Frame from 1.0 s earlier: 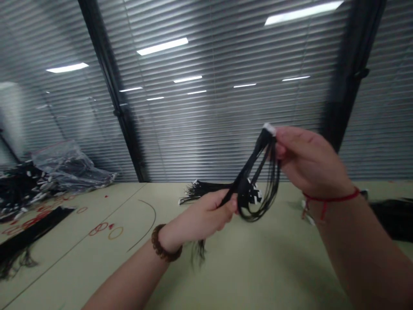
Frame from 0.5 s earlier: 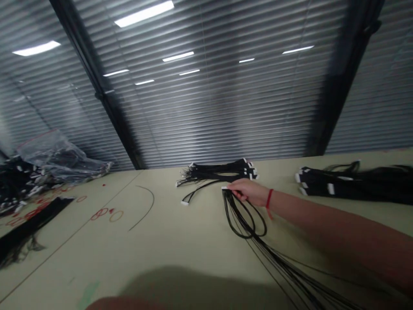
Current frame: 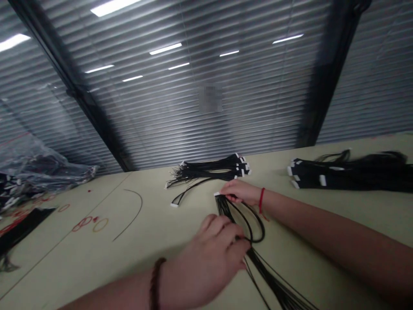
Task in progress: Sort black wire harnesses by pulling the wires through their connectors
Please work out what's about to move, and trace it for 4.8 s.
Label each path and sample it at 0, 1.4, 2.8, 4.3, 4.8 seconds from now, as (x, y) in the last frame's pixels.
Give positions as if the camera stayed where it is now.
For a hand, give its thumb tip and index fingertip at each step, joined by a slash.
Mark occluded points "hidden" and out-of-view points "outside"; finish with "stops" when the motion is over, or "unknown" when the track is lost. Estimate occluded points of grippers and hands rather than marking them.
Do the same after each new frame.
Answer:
black wire harness with white connectors: (244, 231) (237, 236) (203, 227) (197, 220) (198, 234)
left hand: (253, 278)/(255, 258) outside/(266, 297) (201, 220)/(200, 224) (186, 210)/(189, 201) (194, 223)/(198, 215)
right hand: (217, 192)/(215, 192) (210, 205)/(207, 204) (197, 211)/(205, 217) (230, 247)/(226, 257) (203, 232)/(208, 244)

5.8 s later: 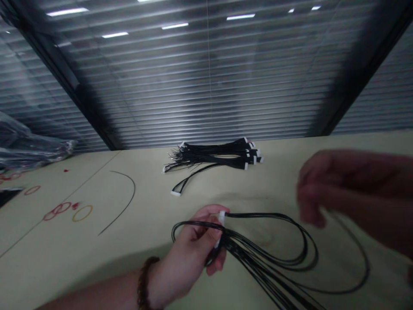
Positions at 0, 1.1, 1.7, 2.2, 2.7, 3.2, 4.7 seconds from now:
black wire harness with white connectors: (242, 246) (236, 251) (234, 249) (234, 247) (241, 244) (239, 244) (232, 237)
left hand: (227, 222)/(225, 215) (236, 233)/(233, 226) (235, 233)/(235, 227) (234, 233)/(235, 226) (227, 220)/(226, 214) (226, 221)/(224, 214) (224, 220)/(221, 212)

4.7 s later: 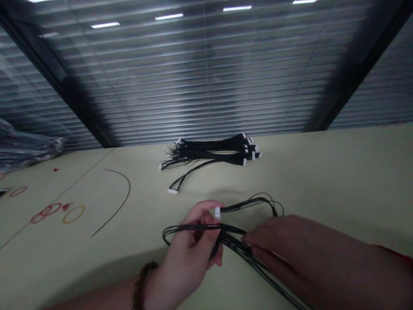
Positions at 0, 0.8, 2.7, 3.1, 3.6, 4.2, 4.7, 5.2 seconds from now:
black wire harness with white connectors: (232, 238) (231, 242) (238, 243) (234, 245) (234, 247) (234, 247) (236, 251) (233, 242)
left hand: (223, 220)/(220, 211) (226, 224)/(225, 216) (226, 220)/(223, 214) (228, 226)/(225, 218) (230, 226)/(229, 220) (229, 229)/(227, 220) (231, 231)/(233, 224) (224, 222)/(225, 216)
right hand: (252, 244)/(251, 264) (246, 245)/(237, 259) (264, 220)/(273, 236) (249, 228)/(253, 240) (248, 236)/(259, 252) (251, 238)/(264, 254) (249, 242)/(262, 259) (257, 244)/(260, 258)

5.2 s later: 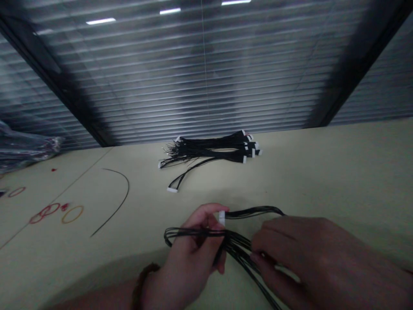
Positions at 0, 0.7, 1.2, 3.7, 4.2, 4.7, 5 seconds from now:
black wire harness with white connectors: (235, 242) (241, 241) (239, 243) (233, 232) (231, 227) (233, 240) (232, 240)
left hand: (225, 222)/(226, 215) (226, 220)/(224, 212) (227, 223)/(225, 215) (217, 215)/(213, 204) (210, 211)/(209, 200) (229, 224)/(228, 216) (225, 220)/(224, 213)

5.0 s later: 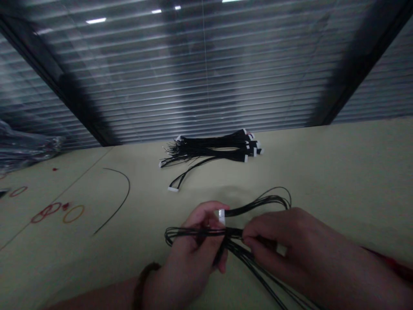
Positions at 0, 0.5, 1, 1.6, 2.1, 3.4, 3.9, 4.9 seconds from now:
black wire harness with white connectors: (234, 240) (240, 239) (236, 245) (240, 254) (233, 238) (234, 238) (234, 239) (242, 239)
left hand: (226, 220)/(226, 213) (225, 218)/(220, 209) (227, 228)/(226, 217) (237, 232)/(237, 226) (225, 220)/(222, 211) (226, 222)/(225, 213) (228, 224)/(225, 214) (225, 219)/(221, 210)

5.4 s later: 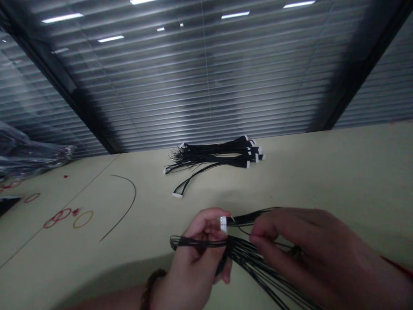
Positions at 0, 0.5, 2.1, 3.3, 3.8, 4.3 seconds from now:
black wire harness with white connectors: (240, 248) (239, 251) (235, 236) (236, 245) (239, 245) (244, 244)
left hand: (229, 234)/(228, 222) (230, 236)/(233, 224) (222, 222)/(221, 210) (229, 232)/(229, 220) (228, 227)/(225, 217) (229, 225)/(226, 215)
right hand: (258, 235)/(255, 245) (260, 242)/(251, 254) unknown

